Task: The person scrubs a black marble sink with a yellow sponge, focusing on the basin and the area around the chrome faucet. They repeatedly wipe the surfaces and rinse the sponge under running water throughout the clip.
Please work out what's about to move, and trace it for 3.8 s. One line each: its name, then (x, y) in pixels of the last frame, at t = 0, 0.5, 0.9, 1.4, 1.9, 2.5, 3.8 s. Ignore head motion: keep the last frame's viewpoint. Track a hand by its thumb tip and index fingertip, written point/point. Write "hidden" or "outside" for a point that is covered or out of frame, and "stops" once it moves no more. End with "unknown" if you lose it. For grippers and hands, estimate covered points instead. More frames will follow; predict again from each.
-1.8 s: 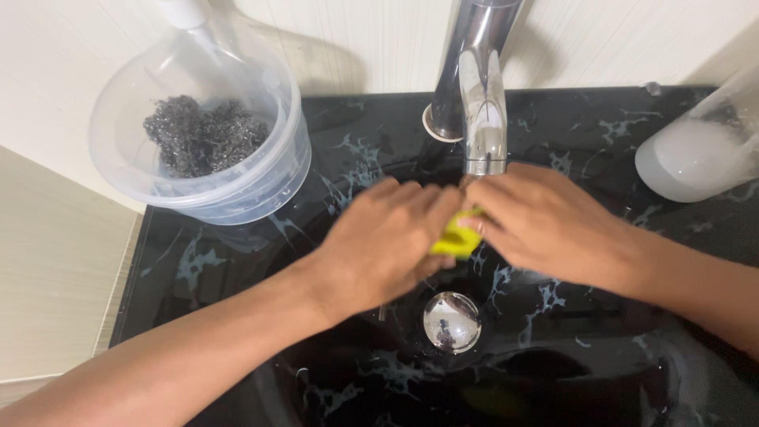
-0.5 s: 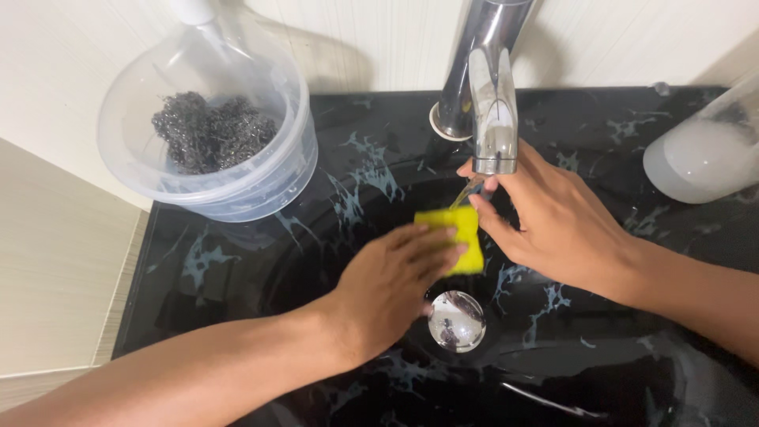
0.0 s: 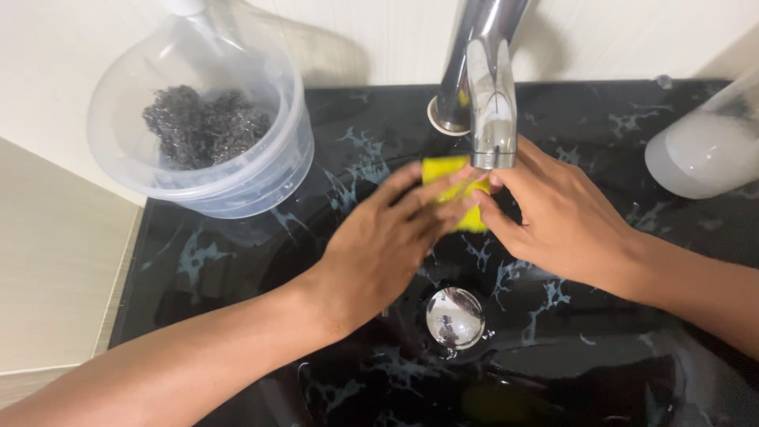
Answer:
yellow sponge: (454, 193) (436, 146) (442, 162) (447, 176) (449, 237) (443, 155) (463, 194)
left hand: (420, 257)/(455, 210) (415, 233)/(466, 167) (415, 242)/(463, 190) (423, 272)/(448, 220) (425, 317)/(439, 263) (429, 250)/(464, 192) (436, 272)/(450, 214)
right hand: (479, 204)/(476, 170) (476, 206)/(473, 171) (473, 211)/(468, 173) (478, 211)/(475, 178) (472, 210)/(468, 186) (472, 224)/(465, 203) (476, 235)/(458, 202)

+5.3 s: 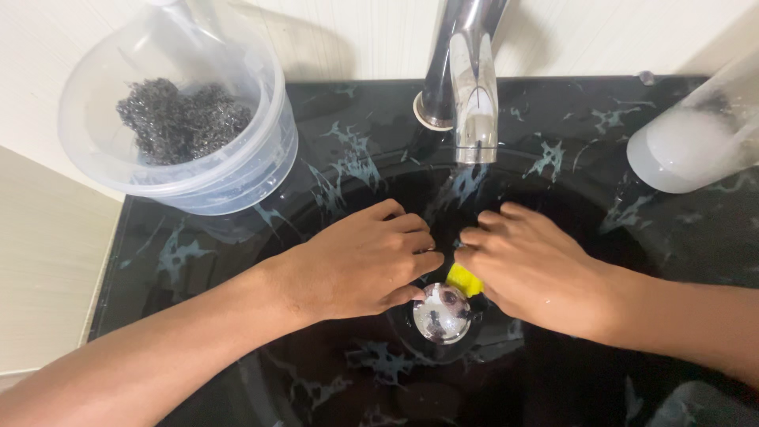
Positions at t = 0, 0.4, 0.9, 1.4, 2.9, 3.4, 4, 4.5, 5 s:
yellow sponge: (465, 279) (462, 270) (458, 238) (447, 221) (445, 251) (446, 248) (443, 210) (450, 232) (445, 238)
left hand: (418, 299)/(430, 264) (418, 305)/(428, 267) (415, 304)/(428, 266) (428, 276)/(426, 242) (412, 284)/(414, 256) (409, 295)/(415, 261) (421, 294)/(431, 247) (409, 284)/(425, 234) (407, 289)/(419, 231)
right hand: (494, 287)/(475, 264) (497, 271)/(477, 252) (492, 243)/(474, 222) (465, 231)/(455, 215) (474, 258)/(450, 243) (479, 248)/(456, 237) (467, 217)/(464, 210) (466, 238)/(465, 214) (488, 233)/(456, 214)

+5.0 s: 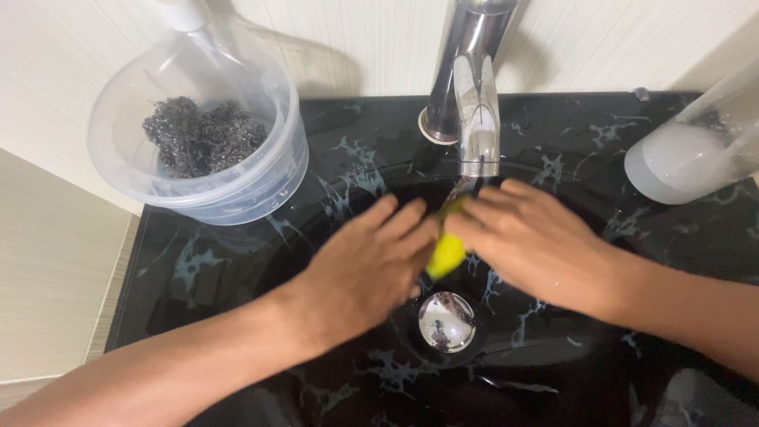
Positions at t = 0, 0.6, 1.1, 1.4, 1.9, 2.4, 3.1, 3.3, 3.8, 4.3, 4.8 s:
yellow sponge: (447, 246) (456, 225) (416, 205) (443, 225) (440, 226) (446, 228) (442, 222) (458, 230) (459, 236) (456, 243) (442, 249)
left hand: (411, 294)/(422, 239) (404, 280)/(436, 223) (383, 275)/(366, 243) (407, 299)/(425, 242) (393, 306)/(394, 256) (395, 303)/(422, 229) (409, 279)/(424, 214) (417, 289)/(441, 224) (428, 282)/(453, 222) (402, 303)/(429, 262) (407, 281)/(441, 231)
right hand: (487, 241)/(457, 222) (490, 218)/(466, 203) (461, 249)/(438, 229) (472, 253)/(476, 230) (472, 267)/(474, 239) (486, 282)/(466, 228) (477, 220)/(473, 205) (528, 158)/(584, 37) (477, 140)/outside (519, 174)/(521, 122) (470, 262)/(445, 230)

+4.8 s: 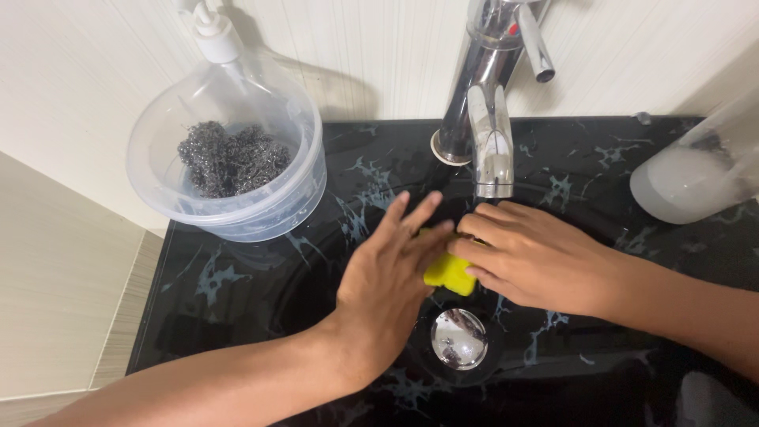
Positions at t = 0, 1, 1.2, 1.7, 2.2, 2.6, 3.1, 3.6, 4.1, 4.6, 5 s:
yellow sponge: (452, 269) (446, 265) (446, 263) (447, 266) (453, 240) (443, 261) (443, 237) (447, 230) (443, 265) (447, 251) (444, 236)
left hand: (418, 302)/(451, 252) (418, 315)/(426, 263) (413, 317)/(420, 266) (417, 315)/(445, 251) (421, 285)/(446, 216) (416, 308)/(443, 241) (411, 279)/(431, 217) (422, 273)/(442, 207) (407, 321)/(417, 272) (412, 301)/(429, 246) (389, 297)/(418, 252)
right hand: (479, 283)/(454, 250) (478, 289)/(442, 269) (476, 292)/(447, 266) (468, 291)/(447, 267) (477, 274)/(447, 243) (473, 290)/(445, 258) (474, 281)/(440, 239) (479, 274)/(443, 235) (474, 289)/(443, 255) (479, 267)/(444, 242) (480, 264)/(452, 233)

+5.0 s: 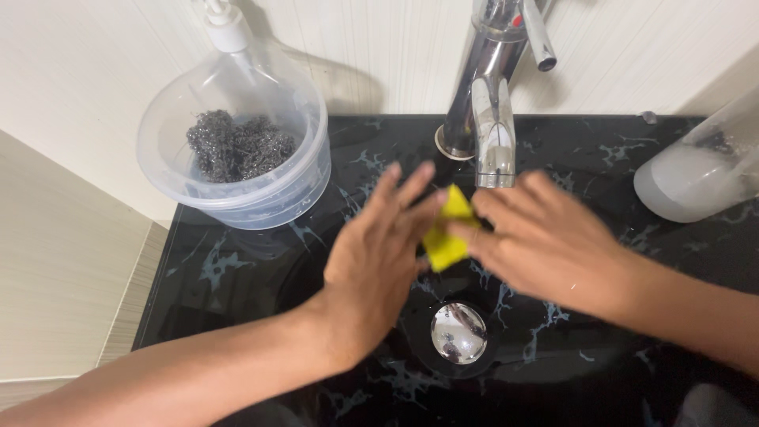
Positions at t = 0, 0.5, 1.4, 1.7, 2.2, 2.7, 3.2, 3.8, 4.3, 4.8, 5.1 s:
yellow sponge: (448, 229) (457, 218) (439, 260) (446, 222) (441, 243) (444, 241) (448, 226) (453, 233) (451, 242) (462, 218) (457, 243)
left hand: (392, 289)/(422, 244) (415, 284)/(418, 231) (409, 343)/(377, 304) (421, 290)/(421, 220) (403, 318)/(399, 268) (394, 312)/(397, 262) (401, 293)/(422, 230) (412, 292)/(432, 223) (404, 315)/(404, 260) (398, 272)/(431, 214) (405, 276)/(427, 239)
right hand: (484, 258)/(456, 226) (487, 255)/(451, 219) (473, 285)/(442, 254) (480, 264)/(444, 229) (477, 287)/(433, 231) (480, 272)/(438, 227) (476, 261)/(447, 221) (478, 278)/(446, 231) (473, 277)/(453, 229) (494, 252)/(485, 223) (494, 262)/(465, 230)

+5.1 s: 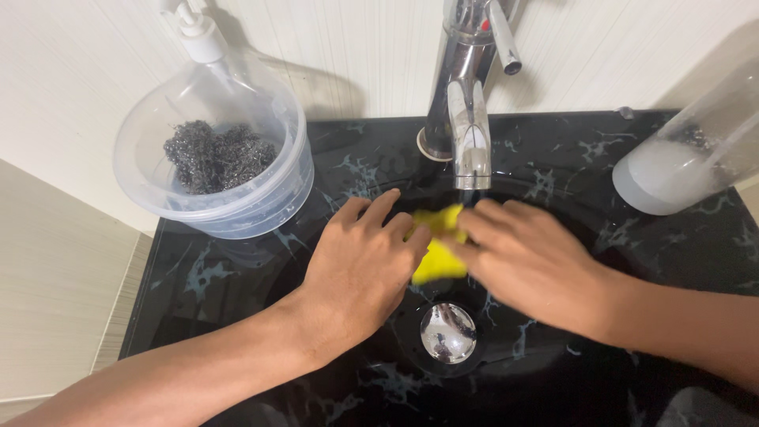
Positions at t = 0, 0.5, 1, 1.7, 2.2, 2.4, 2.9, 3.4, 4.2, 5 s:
yellow sponge: (439, 244) (446, 258) (446, 198) (451, 236) (451, 199) (449, 264) (447, 228) (453, 208) (450, 194) (455, 211)
left hand: (387, 280)/(407, 242) (392, 272)/(413, 233) (417, 270)/(409, 246) (423, 277)/(408, 251) (423, 279)/(406, 250) (421, 275)/(408, 243) (422, 281)/(411, 243) (424, 281)/(411, 248) (437, 283)/(426, 258) (425, 293)/(425, 255)
right hand: (476, 262)/(446, 231) (481, 253)/(449, 233) (484, 218)/(473, 201) (494, 239)/(469, 228) (483, 215)/(474, 201) (485, 263)/(451, 242) (492, 230)/(462, 218) (484, 217)/(474, 209) (475, 220)/(469, 209) (481, 213)/(469, 206)

